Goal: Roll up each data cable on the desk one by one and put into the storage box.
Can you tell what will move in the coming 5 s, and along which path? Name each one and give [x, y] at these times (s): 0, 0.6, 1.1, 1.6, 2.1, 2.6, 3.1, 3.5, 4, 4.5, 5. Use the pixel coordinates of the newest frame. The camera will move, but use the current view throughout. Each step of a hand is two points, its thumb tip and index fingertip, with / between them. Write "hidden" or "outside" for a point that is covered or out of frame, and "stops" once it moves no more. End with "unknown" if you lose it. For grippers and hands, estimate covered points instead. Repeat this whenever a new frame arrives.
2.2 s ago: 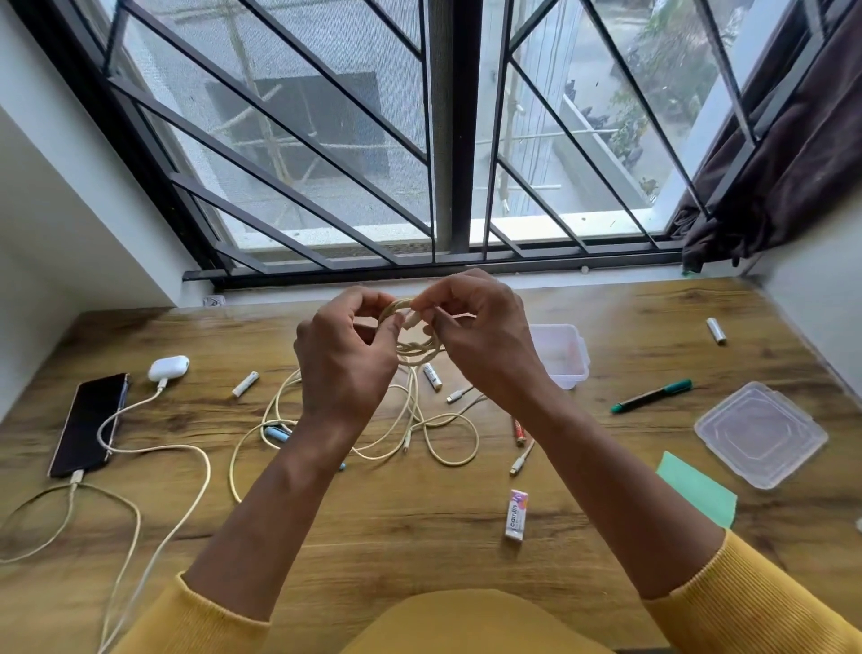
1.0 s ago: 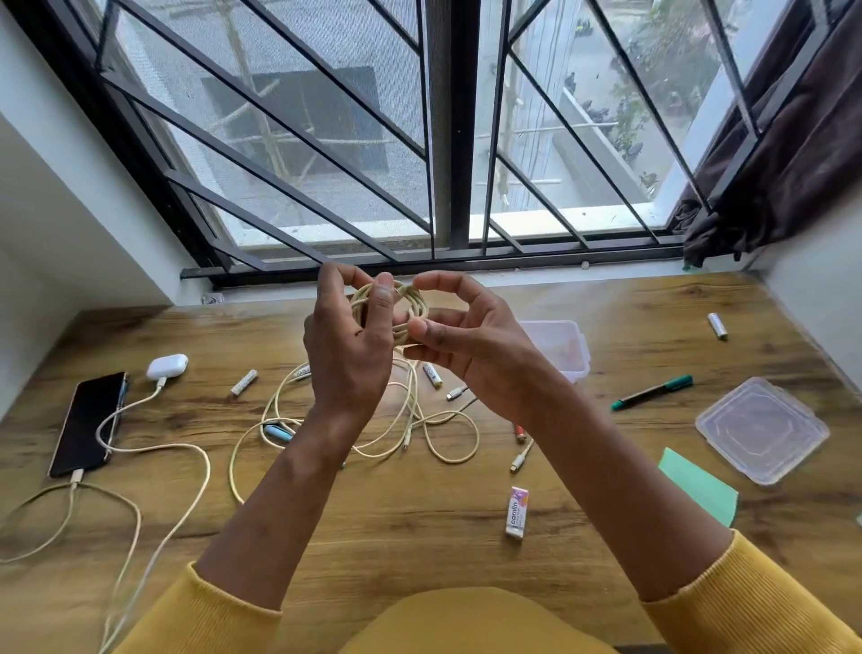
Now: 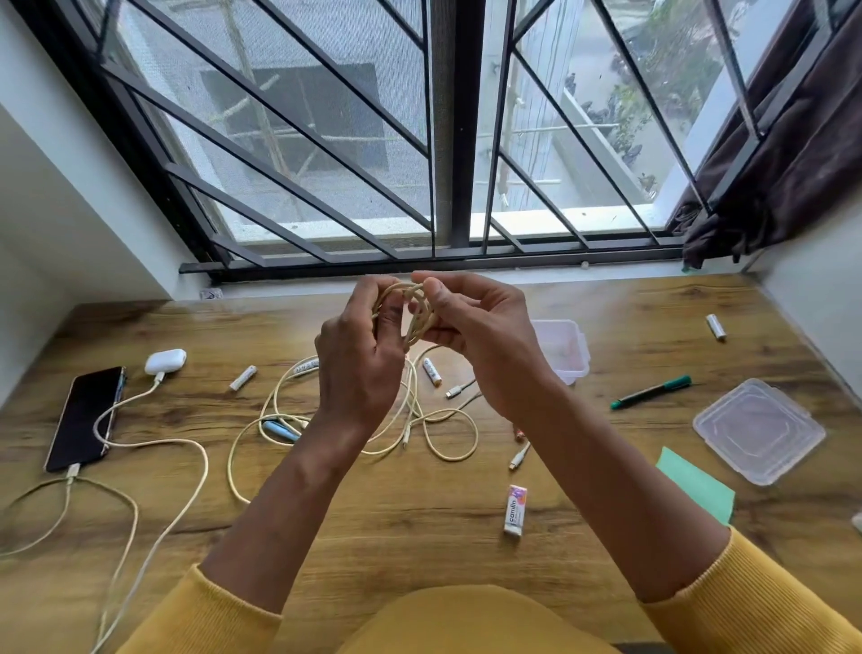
beige data cable: [408, 313] [410, 314] [420, 319] [490, 324] [524, 319] [528, 324] [492, 302] [487, 293] [496, 299] [481, 311] [480, 294]
left hand: [399, 286]/[400, 289] [395, 285]/[403, 277] [398, 307]/[415, 292] [448, 323]/[452, 312] [502, 308]/[504, 312] [512, 315]/[517, 303] [475, 288]/[478, 280] [476, 283]/[469, 264] [484, 295]/[478, 277] [477, 313]/[467, 299] [473, 291]/[462, 280]
right hand: [432, 291]/[419, 285] [430, 303]/[441, 298] [449, 315]/[449, 305] [508, 328]/[509, 318] [539, 325]/[542, 316] [540, 325]/[557, 311] [521, 308]/[525, 294] [502, 299]/[525, 290] [508, 290]/[525, 285] [488, 305]/[504, 302] [499, 287]/[503, 278]

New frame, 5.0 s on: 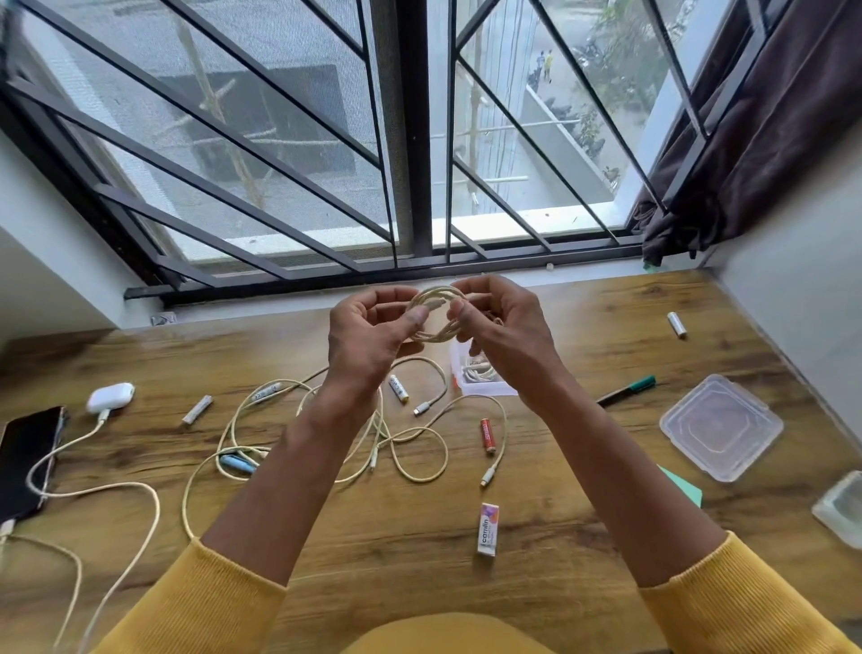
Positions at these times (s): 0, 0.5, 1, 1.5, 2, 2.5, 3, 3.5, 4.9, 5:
beige data cable: [435, 313] [426, 313] [421, 313] [410, 317] [421, 321] [447, 329] [424, 330] [428, 332] [439, 351] [439, 353]
left hand: [427, 311]/[416, 299] [418, 309]/[414, 294] [404, 309]/[406, 288] [399, 297]/[393, 282] [418, 305]/[419, 284] [445, 319]/[446, 297] [419, 330]/[409, 312] [419, 335]/[412, 322] [426, 327]/[427, 319] [425, 325]/[427, 321]
right hand: [454, 305]/[458, 295] [479, 307]/[477, 286] [473, 321]/[470, 327] [439, 335]/[437, 321] [440, 315]/[447, 307] [451, 317]/[457, 313] [436, 326]/[434, 306] [443, 341]/[438, 305] [449, 344]/[440, 340] [449, 347]/[443, 346]

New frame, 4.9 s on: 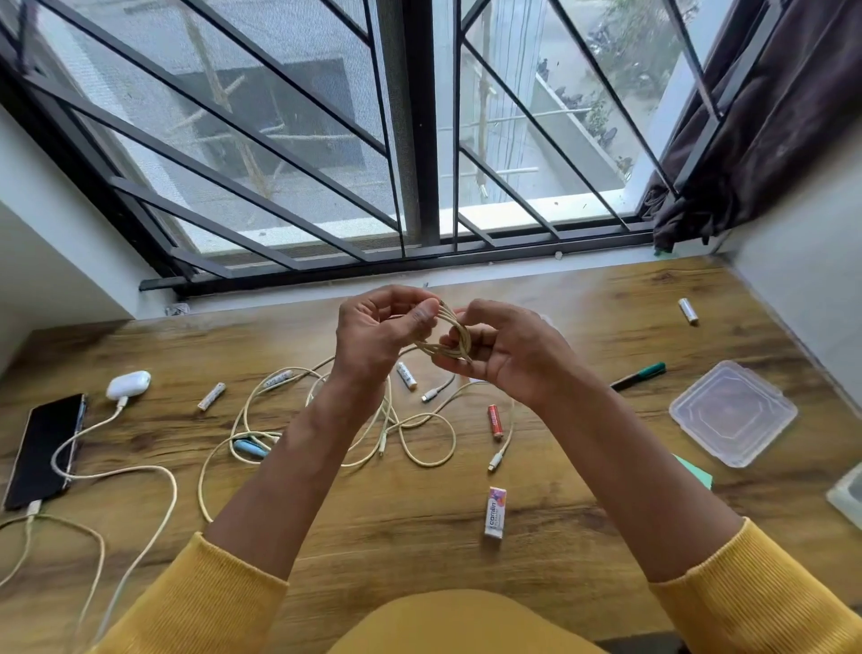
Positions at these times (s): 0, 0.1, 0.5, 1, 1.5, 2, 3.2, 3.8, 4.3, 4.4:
beige data cable: [444, 333] [445, 335] [446, 345] [440, 342] [447, 326] [489, 336] [520, 356] stops
left hand: [432, 310]/[433, 302] [431, 309]/[433, 305] [435, 320]/[438, 317] [432, 316]/[439, 316] [436, 305]/[439, 306] [470, 345]/[472, 322] [507, 342]/[516, 336] [418, 403]/[431, 388] [378, 442]/[389, 429] [379, 442]/[391, 428]
right hand: [455, 327]/[447, 323] [455, 330]/[449, 330] [462, 344]/[462, 338] [457, 340]/[441, 334] [470, 313]/[446, 316] [502, 329]/[504, 319] [544, 346]/[529, 343] [474, 381]/[465, 372] [491, 406]/[512, 415] [499, 407]/[507, 418]

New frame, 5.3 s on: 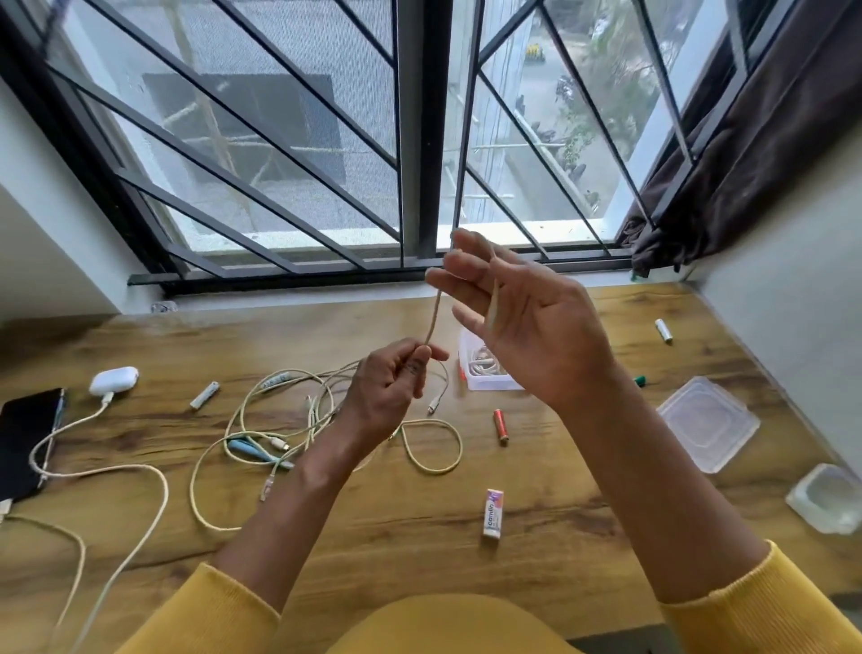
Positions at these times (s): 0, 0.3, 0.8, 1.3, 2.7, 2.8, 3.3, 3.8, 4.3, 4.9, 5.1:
beige data cable: [435, 317] [451, 329] [435, 338] [428, 328] [435, 298] [437, 297] [453, 262] [454, 238] [470, 236] [454, 287] [429, 309]
left hand: [426, 344]/[442, 353] [438, 365]/[451, 366] [440, 343]/[453, 342] [438, 331]/[430, 319] [433, 292]/[433, 287] [428, 282]/[429, 264] [400, 279]/[409, 310] [429, 315]/[455, 310] [419, 326]/[433, 340] [433, 301]/[444, 308] [421, 287]/[428, 281]
right hand: [492, 266]/[452, 249] [475, 277]/[455, 246] [445, 328]/[423, 299] [465, 353]/[421, 361] [440, 286]/[440, 321] [446, 272]/[433, 331] [477, 242]/[425, 244] [468, 235]/[455, 211] [503, 203]/[483, 206] [448, 285]/[441, 301] [442, 289]/[418, 337]

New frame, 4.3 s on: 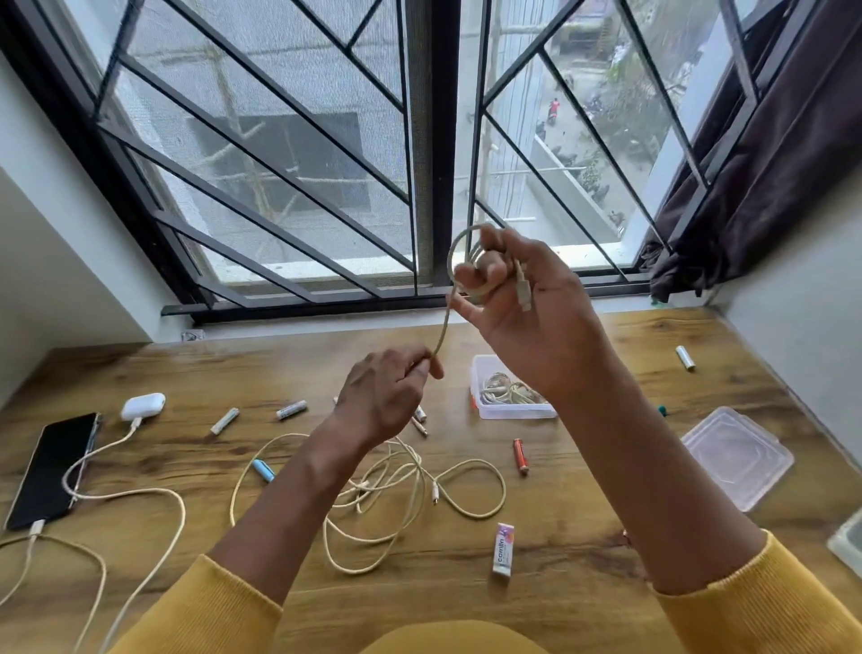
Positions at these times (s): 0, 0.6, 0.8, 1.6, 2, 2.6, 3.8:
beige data cable: [471, 270] [456, 320] [432, 341] [462, 289] [451, 312] [418, 355] [449, 344]
left hand: [424, 357]/[438, 370] [432, 335]/[444, 342] [421, 322]/[429, 315] [442, 377]/[464, 368] [440, 365]/[450, 349] [400, 325]/[406, 325] [440, 349]/[441, 335]
right hand: [499, 240]/[478, 244] [450, 318]/[444, 333] [443, 322]/[421, 369] [475, 262]/[438, 260] [437, 320]/[433, 316] [427, 345]/[398, 385] [450, 316]/[421, 320]

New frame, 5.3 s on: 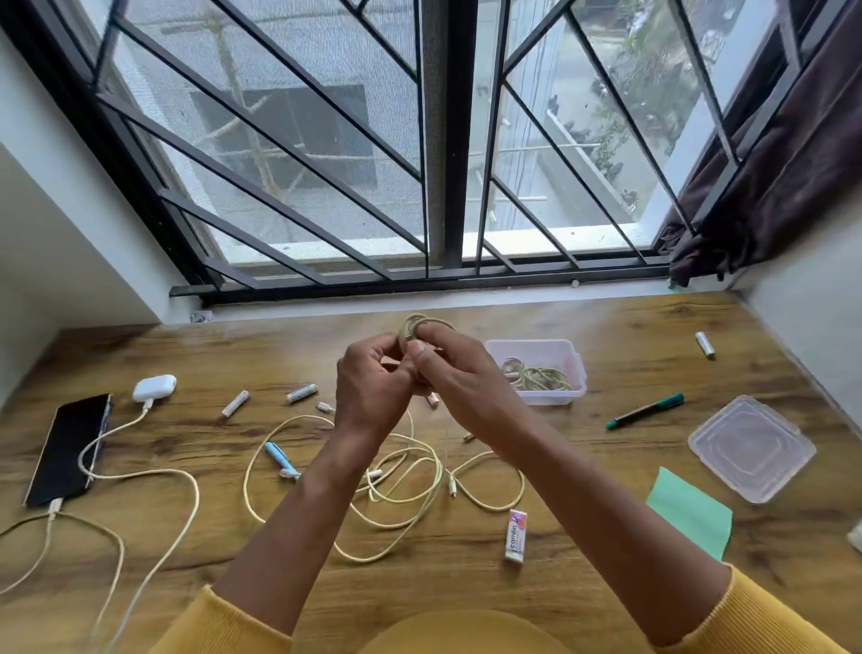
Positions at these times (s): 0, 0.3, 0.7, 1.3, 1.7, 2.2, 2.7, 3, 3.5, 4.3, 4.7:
beige data cable: [422, 333] [407, 334] [400, 326] [409, 329] [410, 332] [407, 341] [429, 346] [434, 350] [423, 376] [421, 363] [420, 358]
left hand: [418, 355]/[432, 350] [406, 338]/[417, 345] [405, 332]/[416, 330] [405, 330]/[421, 337] [404, 334]/[424, 342] [421, 335]/[424, 343] [421, 337]/[421, 308] [434, 342]/[443, 354] [429, 317]/[425, 362] [396, 306]/[394, 322] [392, 310]/[378, 320]
right hand: [411, 342]/[405, 354] [410, 372]/[412, 339] [416, 342]/[434, 349] [402, 377]/[405, 359] [410, 360]/[429, 340] [417, 345]/[426, 342] [442, 333]/[441, 329] [442, 340]/[452, 337] [421, 364]/[424, 348] [413, 349]/[417, 340] [428, 324]/[415, 334]

